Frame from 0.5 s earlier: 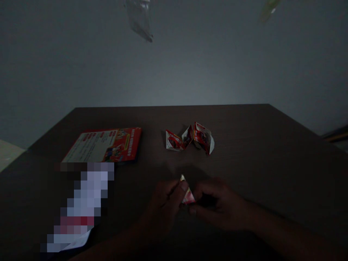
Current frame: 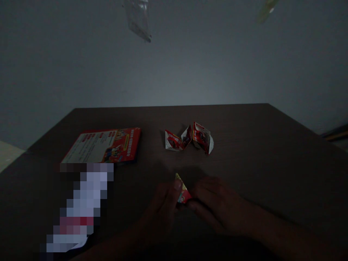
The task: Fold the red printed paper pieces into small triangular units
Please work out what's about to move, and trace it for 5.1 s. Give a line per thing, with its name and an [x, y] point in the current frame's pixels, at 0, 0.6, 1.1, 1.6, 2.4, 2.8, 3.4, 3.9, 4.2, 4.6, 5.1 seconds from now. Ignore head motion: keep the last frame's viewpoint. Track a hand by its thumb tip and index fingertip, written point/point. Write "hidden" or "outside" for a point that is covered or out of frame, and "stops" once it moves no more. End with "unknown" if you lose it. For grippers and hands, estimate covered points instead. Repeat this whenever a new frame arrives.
red and white folded paper boat: [182, 191] [181, 192] [189, 193] [188, 190] [194, 184] [193, 193] [195, 190] [187, 170] [186, 170] [185, 174] [184, 176]
left hand: [178, 181]/[183, 200] [172, 183]/[185, 200] [189, 192]/[190, 211] [188, 179]/[187, 202] [186, 187]/[187, 175] [189, 191]/[193, 189] [178, 180]/[181, 182] [163, 164]/[165, 167] [164, 165]/[165, 168] [166, 172]/[168, 175] [164, 176]/[171, 175]
right hand: [190, 208]/[190, 206] [195, 203]/[197, 213] [198, 190]/[204, 203] [198, 189]/[196, 184] [198, 190]/[195, 189] [196, 194]/[194, 195] [203, 181]/[200, 182] [209, 164]/[209, 167] [207, 163]/[208, 169] [204, 169]/[206, 173] [201, 170]/[204, 171]

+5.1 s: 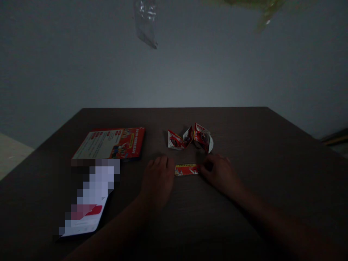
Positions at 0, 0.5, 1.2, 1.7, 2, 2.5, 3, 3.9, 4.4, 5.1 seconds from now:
red and white folded paper boat: [186, 170] [189, 170] [189, 176] [188, 183] [190, 186] [195, 183] [194, 185] [193, 183] [190, 182] [187, 183]
left hand: [169, 168]/[174, 169] [183, 179]/[182, 175] [185, 178]/[186, 176] [188, 189]/[189, 190] [189, 191]/[192, 190] [188, 187]/[192, 186] [186, 185]/[189, 186] [188, 185]/[189, 183] [187, 188]/[187, 179] [188, 187]/[190, 188]
right hand: [201, 165]/[204, 166] [202, 174]/[195, 172] [202, 177]/[198, 175] [201, 183]/[199, 185] [199, 187]/[197, 191] [203, 185]/[198, 186] [202, 184]/[200, 187] [202, 180]/[198, 185] [199, 183]/[197, 186] [201, 184]/[195, 182]

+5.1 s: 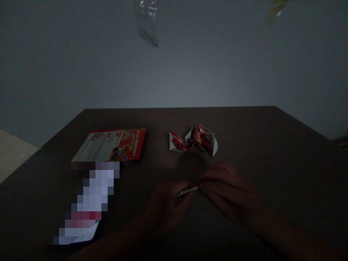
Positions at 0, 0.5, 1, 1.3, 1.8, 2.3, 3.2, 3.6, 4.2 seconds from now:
red and white folded paper boat: [191, 190] [192, 190] [192, 191] [194, 186] [200, 188] [200, 190] [197, 190] [199, 194] [196, 193]
left hand: [191, 194]/[194, 195] [192, 193]/[193, 196] [193, 193]/[195, 191] [190, 189]/[194, 193] [194, 193]/[197, 192] [192, 195]/[197, 193] [195, 192]/[197, 189] [194, 194]/[197, 194] [191, 192]/[199, 185]
right hand: [206, 191]/[200, 189] [203, 195]/[198, 189] [205, 193]/[204, 192] [204, 190]/[204, 191] [201, 197]/[195, 195] [202, 187]/[195, 185] [204, 188]/[193, 186] [205, 191]/[192, 191] [208, 189]/[198, 203]

